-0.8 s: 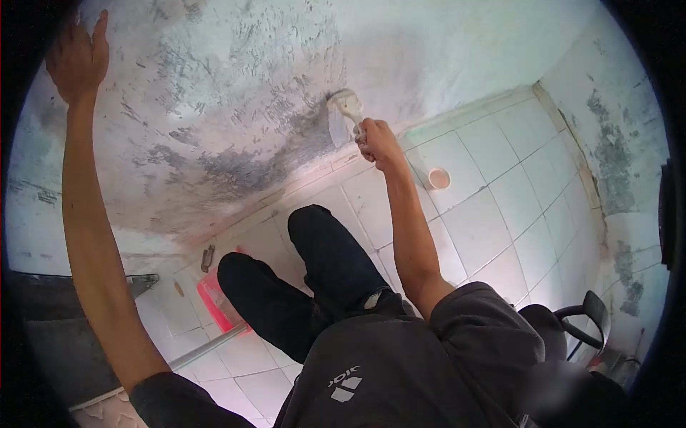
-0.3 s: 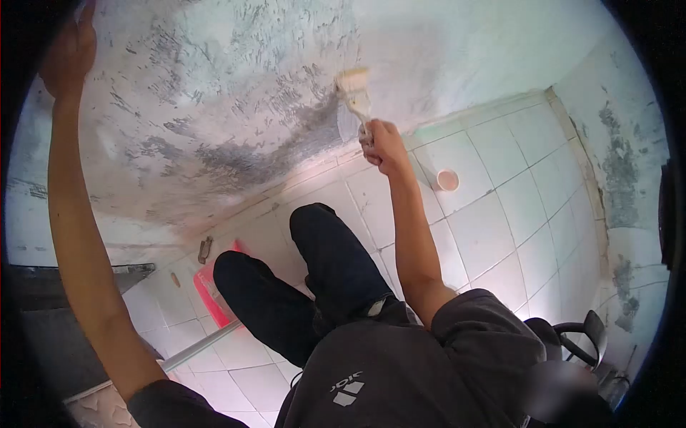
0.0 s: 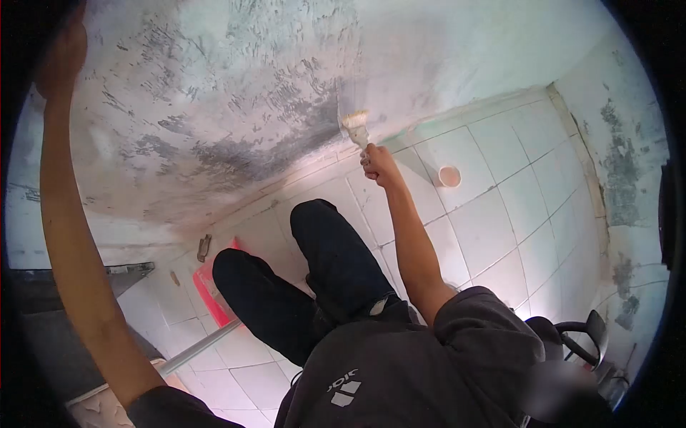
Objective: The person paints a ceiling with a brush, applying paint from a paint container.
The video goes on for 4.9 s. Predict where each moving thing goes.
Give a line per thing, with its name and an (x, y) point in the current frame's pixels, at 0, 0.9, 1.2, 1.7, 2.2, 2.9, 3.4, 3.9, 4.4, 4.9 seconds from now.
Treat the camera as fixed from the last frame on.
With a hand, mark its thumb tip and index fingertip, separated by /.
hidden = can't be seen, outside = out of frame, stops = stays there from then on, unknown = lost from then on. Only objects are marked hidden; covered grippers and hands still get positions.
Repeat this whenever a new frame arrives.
white-handled paintbrush: (357, 131) (371, 101) (368, 91) (359, 146) (365, 153) (383, 80) (360, 137) (363, 156) (366, 105) (353, 132)
right hand: (367, 147)/(364, 156) (387, 119)/(380, 131) (385, 120)/(379, 132) (365, 155)/(365, 164) (371, 159)/(371, 167) (399, 108)/(391, 118) (371, 150)/(372, 157) (371, 163)/(371, 171) (381, 124)/(378, 133) (364, 147)/(364, 156)

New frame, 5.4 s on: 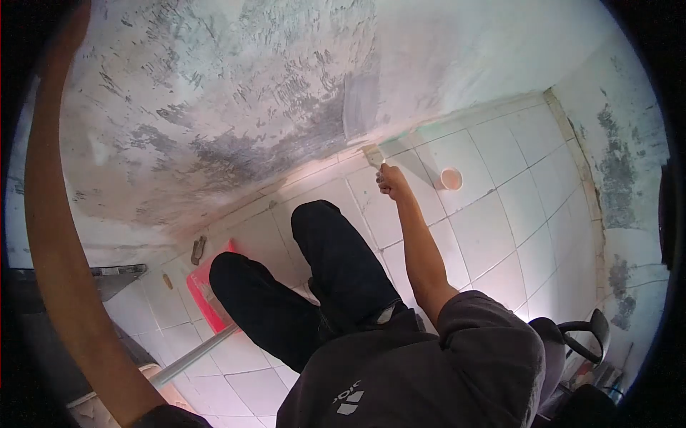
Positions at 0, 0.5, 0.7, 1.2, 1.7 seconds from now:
white-handled paintbrush: (376, 157) (393, 117) (397, 114) (377, 145) (387, 140)
right hand: (380, 164)/(379, 173) (405, 136)/(401, 146) (410, 137)/(407, 148) (382, 154)/(382, 162) (391, 147)/(392, 155)

